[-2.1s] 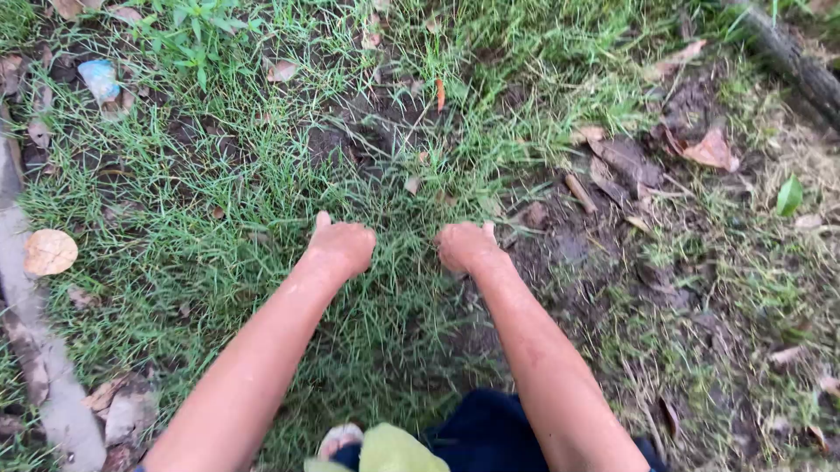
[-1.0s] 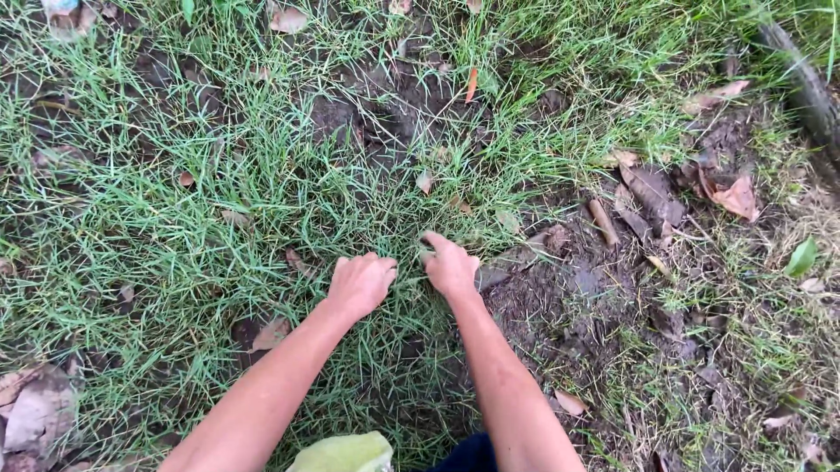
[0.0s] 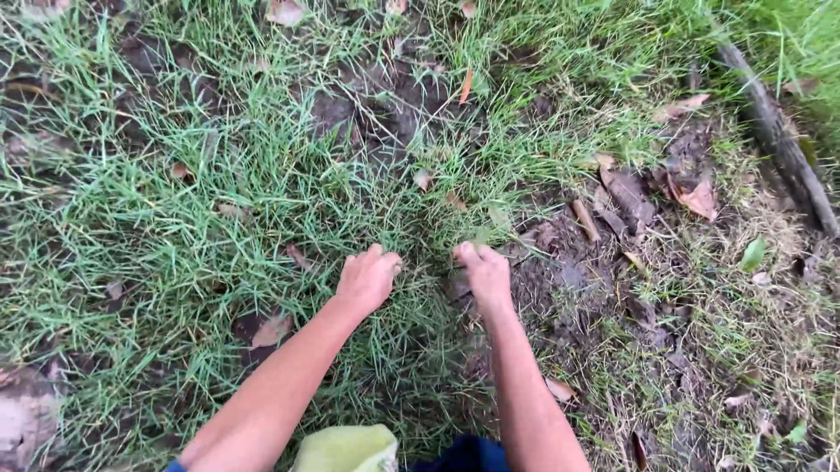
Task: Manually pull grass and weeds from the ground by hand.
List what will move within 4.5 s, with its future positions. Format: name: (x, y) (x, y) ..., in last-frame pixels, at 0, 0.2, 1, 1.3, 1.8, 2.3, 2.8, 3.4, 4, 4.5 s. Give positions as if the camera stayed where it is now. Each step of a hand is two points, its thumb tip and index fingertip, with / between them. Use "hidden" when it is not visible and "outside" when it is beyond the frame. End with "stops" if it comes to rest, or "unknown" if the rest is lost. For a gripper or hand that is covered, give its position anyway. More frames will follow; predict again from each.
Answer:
bunch of green grass: (470, 256) (429, 262) (441, 264) (406, 261) (424, 267) (373, 261) (415, 269) (392, 280) (365, 266) (392, 280)
left hand: (395, 269)/(397, 268) (384, 263)/(389, 262) (363, 268)/(360, 258) (345, 267)/(342, 247) (328, 266)/(336, 239) (318, 270)/(333, 241) (314, 267)/(329, 239) (317, 268)/(333, 241) (316, 274)/(330, 235) (318, 277)/(333, 240)
right hand: (457, 250)/(453, 253) (421, 254)/(419, 246) (433, 247)/(428, 251) (389, 252)/(388, 242) (414, 245)/(415, 259) (367, 267)/(357, 248) (405, 258)/(402, 266) (385, 270)/(387, 273) (360, 278)/(345, 250) (383, 275)/(380, 270)

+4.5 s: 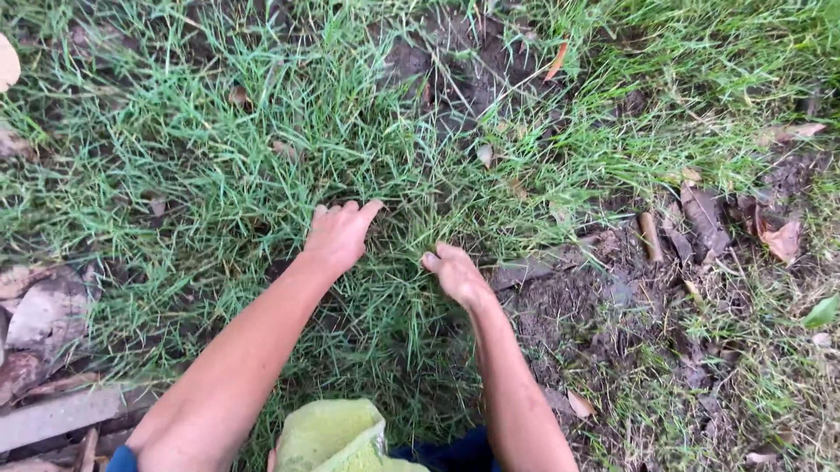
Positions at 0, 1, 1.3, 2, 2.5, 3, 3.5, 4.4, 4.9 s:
bunch of green grass: (430, 262) (389, 314) (436, 287) (424, 237) (419, 280) (406, 225) (387, 252) (436, 230) (440, 285)
left hand: (353, 239)/(376, 204) (355, 237)/(376, 205) (357, 232)/(378, 208) (362, 229)/(376, 206) (355, 229)/(374, 202) (356, 222)/(368, 204) (346, 229)/(371, 197) (359, 249)/(369, 235) (359, 244)/(365, 241)
right hand: (423, 255)/(419, 248) (408, 314)/(414, 319) (463, 291)/(438, 267) (409, 219)/(415, 197) (410, 251)/(412, 268) (383, 223)/(399, 197) (384, 242)/(382, 240) (431, 231)/(431, 238) (437, 279)/(424, 282)

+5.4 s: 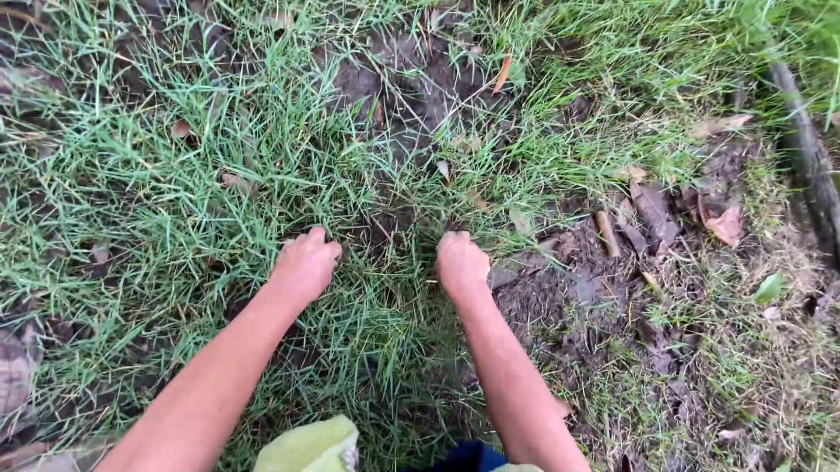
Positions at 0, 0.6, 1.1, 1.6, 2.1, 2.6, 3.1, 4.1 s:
bunch of green grass: (446, 262) (458, 254) (429, 280) (462, 257) (464, 252) (482, 275) (478, 258) (458, 247)
left hand: (326, 263)/(332, 257) (320, 269)/(332, 261) (321, 271)/(330, 262) (321, 271)/(333, 260) (321, 273)/(335, 260) (327, 274)/(343, 258) (332, 278)/(352, 260) (354, 275)/(348, 271)
right hand: (442, 247)/(452, 241) (464, 247)/(465, 234) (426, 285)/(427, 280) (467, 241)/(466, 240) (471, 253)/(465, 241) (504, 289)/(500, 288) (481, 260)/(490, 257) (481, 240)/(483, 235)

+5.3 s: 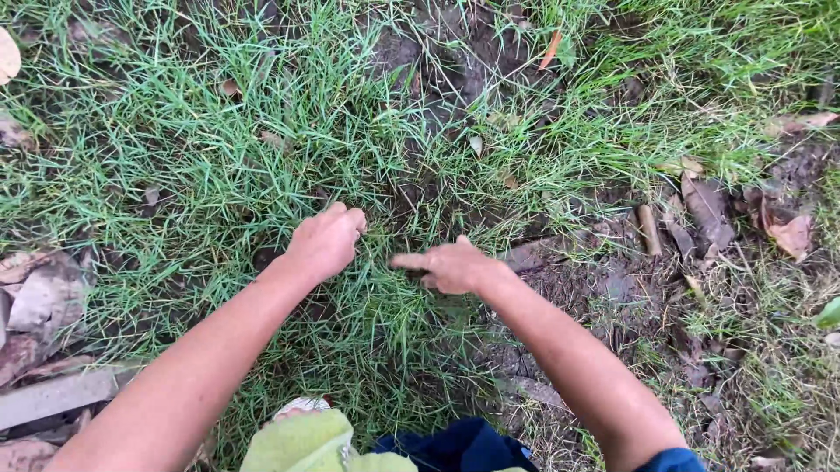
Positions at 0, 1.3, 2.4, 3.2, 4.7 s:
bunch of green grass: (440, 282) (386, 246) (416, 267) (444, 290) (402, 201)
left hand: (350, 234)/(361, 229) (331, 241)/(337, 240) (327, 236)/(333, 232) (325, 248)/(334, 249) (313, 241)/(322, 240)
right hand: (423, 289)/(393, 260) (375, 246)/(370, 237) (401, 281)/(382, 265) (438, 309)/(455, 314) (406, 214)/(411, 214)

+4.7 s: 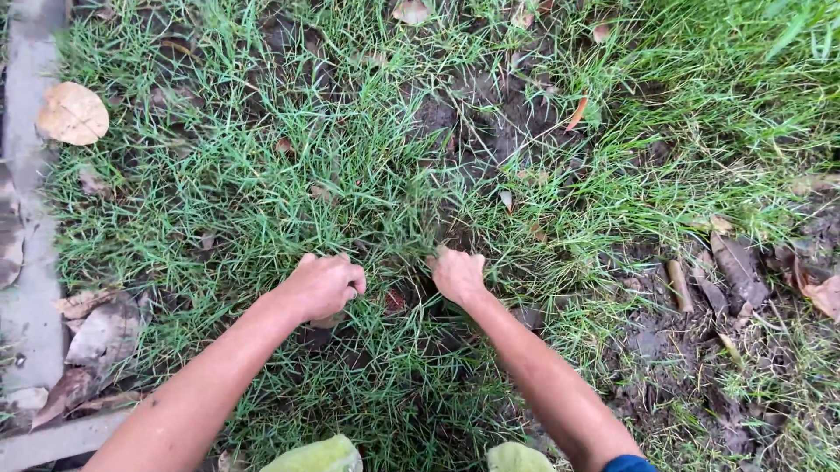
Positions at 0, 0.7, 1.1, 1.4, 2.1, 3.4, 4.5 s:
bunch of green grass: (430, 252) (428, 260) (426, 271) (420, 276) (461, 367) (491, 286) (488, 299)
tuft of green grass: hidden hidden hidden hidden (351, 272) (389, 306) (402, 367)
left hand: (350, 294)/(358, 292) (335, 283)/(341, 282) (338, 275)/(345, 274) (340, 275)/(346, 275) (334, 279)/(340, 276) (373, 312)/(389, 306) (370, 355)/(376, 350)
right hand: (434, 264)/(440, 264) (424, 260)/(433, 261) (416, 285)/(414, 260) (424, 282)/(426, 285) (475, 391)/(478, 388) (489, 297)/(481, 268) (479, 313)/(470, 278)

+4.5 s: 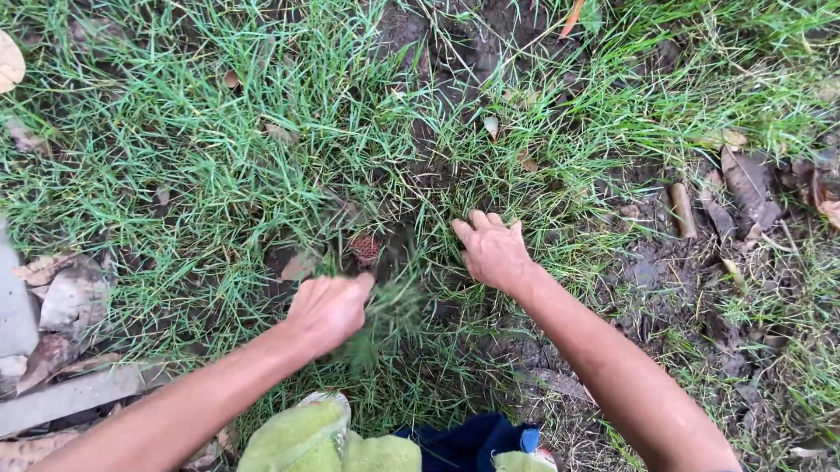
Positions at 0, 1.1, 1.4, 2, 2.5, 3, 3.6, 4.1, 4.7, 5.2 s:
bunch of green grass: (475, 243) (452, 263) (472, 242) (504, 276) (505, 228) (501, 238) (500, 252) (506, 265) (504, 281) hidden
tuft of green grass: (381, 315) (370, 281) (370, 295) (389, 306) (397, 316) (384, 286) hidden hidden hidden hidden
left hand: (347, 303)/(354, 297) (373, 277)/(388, 252) (364, 323)/(363, 304) (368, 318)/(376, 315) (386, 332)/(383, 341) (375, 290)/(378, 266) (387, 222)/(377, 219) (442, 193)/(437, 181) (457, 210)/(450, 199) (464, 209)/(463, 208)
right hand: (465, 258)/(456, 221) (441, 297)/(441, 275) (477, 260)/(467, 254) (529, 307)/(529, 310) (503, 232)/(490, 201) (494, 248)/(489, 227) (505, 249)/(499, 246) (520, 277)/(501, 249) (509, 291)/(494, 262) (532, 222)/(525, 207)

